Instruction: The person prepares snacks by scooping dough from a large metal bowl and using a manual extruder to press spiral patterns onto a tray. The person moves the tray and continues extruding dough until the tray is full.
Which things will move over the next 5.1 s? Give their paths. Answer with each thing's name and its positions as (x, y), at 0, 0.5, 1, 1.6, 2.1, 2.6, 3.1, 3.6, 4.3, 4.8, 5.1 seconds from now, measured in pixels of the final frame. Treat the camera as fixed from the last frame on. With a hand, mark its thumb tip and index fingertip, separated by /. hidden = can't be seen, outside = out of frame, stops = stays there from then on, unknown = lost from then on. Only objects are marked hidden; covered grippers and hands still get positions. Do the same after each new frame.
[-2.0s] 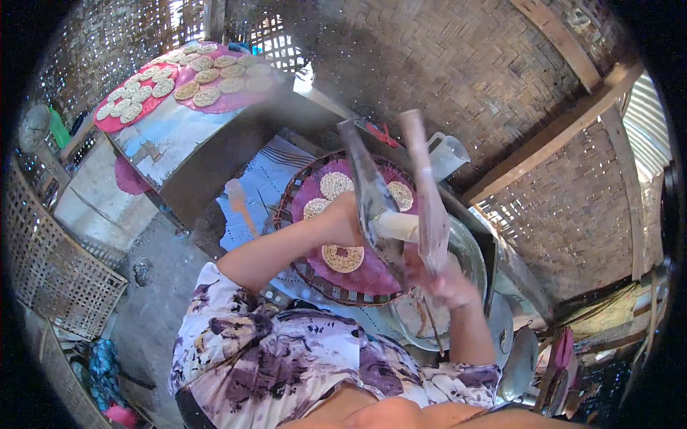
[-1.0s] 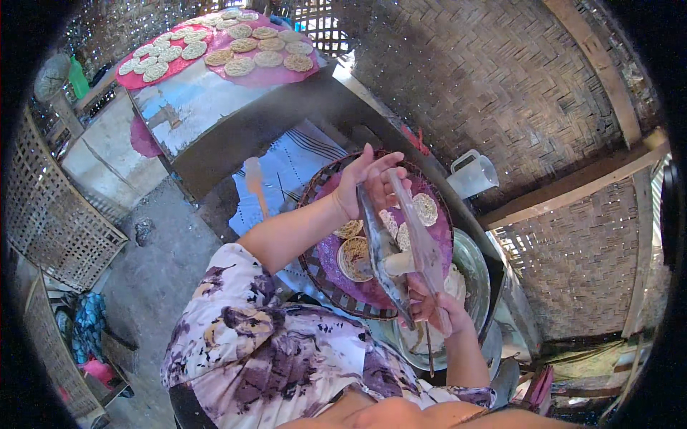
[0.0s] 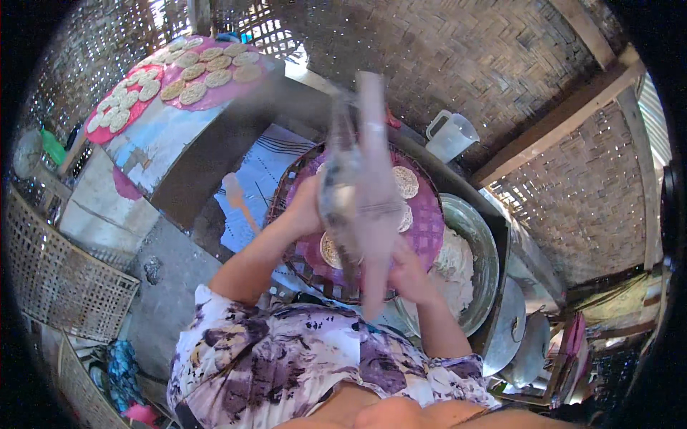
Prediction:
extruder barrel with gray handles: (339, 198) (275, 220) (286, 215) (282, 209) (293, 207) (396, 230) (417, 258) (401, 248) (408, 234) (390, 238) (398, 241)
wooden extruder plunger: (376, 198) (237, 202) (250, 201) (247, 205) (256, 207) (448, 236) (461, 248) (435, 236) (435, 226) (414, 231) (420, 238)
white plastic ring mold: (337, 249) (337, 249) (340, 247) (385, 242) (376, 248) stops
left hand: (351, 213)/(350, 174) (260, 190)/(273, 184) (274, 187)/(284, 180) (283, 189)/(290, 179) (295, 196)/(300, 182) (384, 240)/(410, 189) (419, 162)/(445, 148) (365, 140)/(393, 157) (373, 128)/(391, 152) (355, 129)/(373, 156) (366, 142)/(383, 167)
right hand: (385, 275)/(376, 237) (350, 292)/(362, 247) (366, 247)/(372, 248) (405, 249)/(410, 251) (402, 250)/(407, 255) (457, 291)/(397, 266) (488, 267)/(426, 285) (454, 257)/(424, 269) (449, 249)/(430, 249) (429, 263)/(417, 256) (436, 271)/(425, 268)

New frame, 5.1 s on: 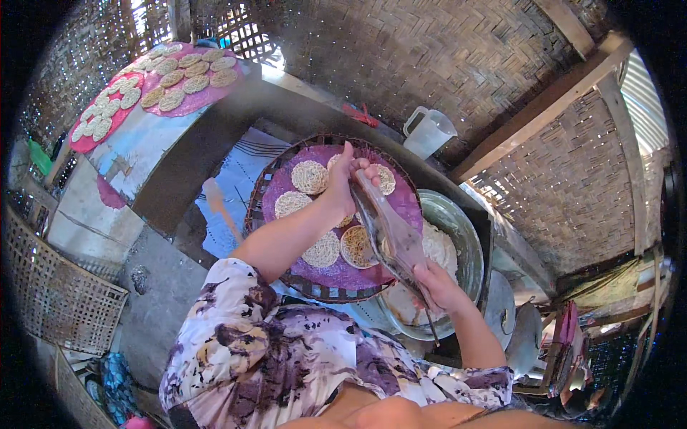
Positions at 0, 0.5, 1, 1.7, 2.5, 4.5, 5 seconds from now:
extruder barrel with gray handles: (377, 238) (400, 201) (278, 206) (279, 207) (279, 207) (364, 252) (348, 236)
wooden extruder plunger: (399, 234) (426, 200) (247, 182) (246, 186) (247, 187) (386, 241) (370, 228)
white plastic ring mold: (360, 247) (360, 247) (355, 246) (358, 244) (390, 242) (346, 262) (346, 262)
left hand: (343, 140)/(360, 164) (396, 188)/(406, 176) (279, 192)/(277, 183) (269, 181)/(279, 181) (269, 188)/(279, 180) (299, 154)/(334, 159) (284, 138)/(317, 148)
right hand: (416, 267)/(406, 265) (439, 241)/(413, 229) (379, 246)/(382, 249) (385, 247)/(389, 250) (418, 241)/(422, 245) (413, 254)/(398, 281) (395, 244)/(390, 266)

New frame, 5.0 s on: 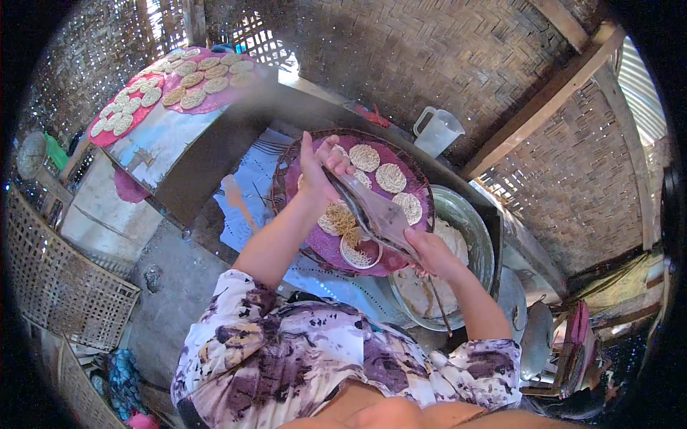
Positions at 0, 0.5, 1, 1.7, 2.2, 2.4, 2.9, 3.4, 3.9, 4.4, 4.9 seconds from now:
extruder barrel with gray handles: (363, 223) (362, 244) (384, 193) (444, 211) (431, 184) (417, 192) (366, 220) (381, 219) (414, 225) (439, 253) (431, 236)
wooden extruder plunger: (384, 216) (380, 239) (408, 188) (527, 302) (501, 240) (472, 255) (404, 269) (407, 264) (409, 268) (400, 280) (402, 270)
wooden-handled dough spatula: (440, 306) (440, 306) (440, 306) (440, 306) (440, 306) (422, 300) (454, 296) (442, 301) (484, 283) (537, 267) (541, 273)
left hand: (303, 132)/(334, 141) (305, 154)/(328, 171) (400, 193)/(400, 175) (428, 221)/(443, 210) (461, 199)/(465, 188) (437, 220)/(442, 195) (380, 233)/(391, 215) (395, 240)/(402, 220) (418, 245)/(426, 223) (444, 260)/(448, 238) (442, 244)/(446, 221)
right hand: (408, 231)/(403, 254) (405, 255)/(404, 276) (423, 220)/(411, 225) (543, 283)/(563, 262) (456, 276)/(463, 264) (423, 301)/(430, 298) (449, 301)/(450, 299) (433, 304)/(436, 302) (497, 305)/(493, 301) (523, 275)/(526, 254) (537, 282)/(546, 276)

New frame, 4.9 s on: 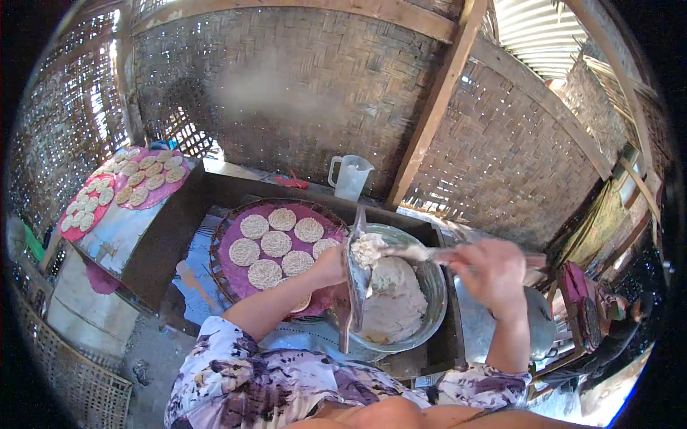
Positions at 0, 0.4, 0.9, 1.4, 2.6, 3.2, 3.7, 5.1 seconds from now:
extruder barrel with gray handles: (356, 268) (371, 280) (345, 263) (374, 267) (307, 235) (304, 265) (297, 278) (296, 280)
wooden extruder plunger: (339, 306) (346, 314) (337, 301) (366, 302) (352, 299) (343, 258) (313, 261) (317, 258)
wooden-handled dough spatula: (445, 255) (446, 261) (429, 257) (423, 292) (410, 328) stops
left hand: (368, 272)/(367, 250) (377, 280)/(374, 263) (359, 256)/(361, 246) (374, 252)/(379, 247) (337, 265)/(347, 224) (311, 292)/(313, 270) (310, 303)/(308, 279) (238, 212)/(260, 208)
right hand: (459, 267)/(464, 256) (436, 273)/(442, 265) (444, 272)/(451, 261) (413, 291)/(422, 284) (388, 286)/(346, 285) (333, 296)/(342, 244) (317, 303)/(323, 254) (349, 283)/(341, 294)

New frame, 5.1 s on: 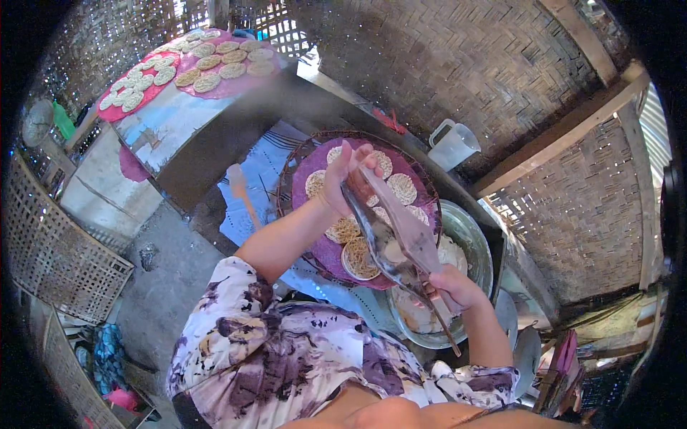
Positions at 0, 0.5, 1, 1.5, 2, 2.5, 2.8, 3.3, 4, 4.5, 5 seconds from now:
extruder barrel with gray handles: (380, 249) (402, 210) (307, 207) (310, 210) (303, 209) (313, 215) (311, 218) (427, 251) (424, 254) (415, 234) (425, 250)
wooden extruder plunger: (413, 236) (447, 210) (275, 174) (275, 179) (270, 180) (284, 181) (280, 187) (470, 260) (456, 251) (445, 229) (449, 244)
white plastic ring mold: (363, 258) (363, 258) (360, 258) (359, 255) (395, 247) (400, 257) stops
left hand: (338, 142)/(368, 149) (402, 211)/(411, 182) (288, 173)/(305, 174) (299, 177)/(312, 184) (287, 172)/(310, 173) (307, 178)/(322, 175) (309, 189)/(320, 178) (424, 232)/(457, 195) (406, 150)/(434, 167) (398, 128)/(420, 149) (405, 150)/(417, 173)
right hand: (433, 277)/(412, 277) (447, 278)/(424, 240) (383, 260)/(387, 263) (382, 260)/(386, 259) (412, 256)/(416, 257) (418, 265)/(421, 266) (427, 259)/(428, 261) (479, 300)/(418, 283) (472, 269)/(440, 285) (457, 252)/(433, 267) (461, 270)/(444, 287)

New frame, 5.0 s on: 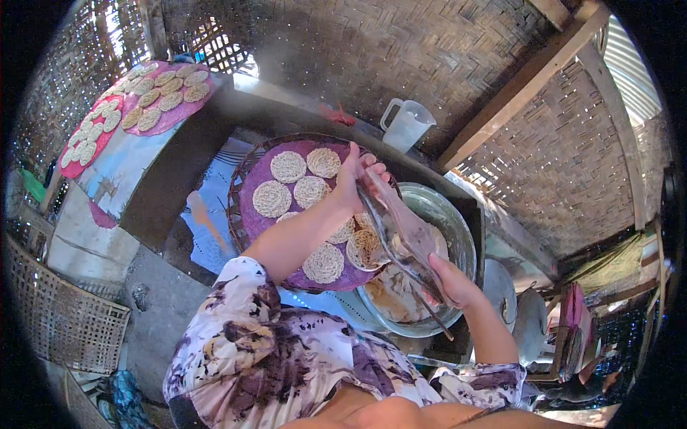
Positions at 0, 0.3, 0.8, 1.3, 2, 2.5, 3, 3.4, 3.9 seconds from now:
extruder barrel with gray handles: (388, 240) (365, 232) (376, 241) (385, 243) (220, 223) (202, 227) (201, 225) (208, 233) (219, 208)
wooden extruder plunger: (412, 230) (389, 225) (397, 234) (407, 236) (191, 200) (174, 211) (172, 207) (194, 226) (211, 204)
white plastic ring mold: (366, 250) (366, 250) (366, 250) (366, 250) (364, 249) (367, 246) (365, 250) (369, 308) (325, 306)
left hand: (349, 141)/(365, 163) (326, 135)/(344, 158) (333, 144)/(350, 166) (342, 143)/(371, 162) (242, 214)/(249, 190) (198, 212)/(211, 200) (188, 205)/(202, 200) (202, 233)/(203, 224) (221, 238)/(218, 225)
right hand: (431, 255)/(417, 275) (409, 254)/(400, 270) (417, 257)/(415, 275) (428, 265)/(417, 275) (387, 253)/(392, 257) (388, 254)/(394, 254) (388, 253)/(393, 254) (377, 311)/(376, 316) (333, 311)/(338, 314)

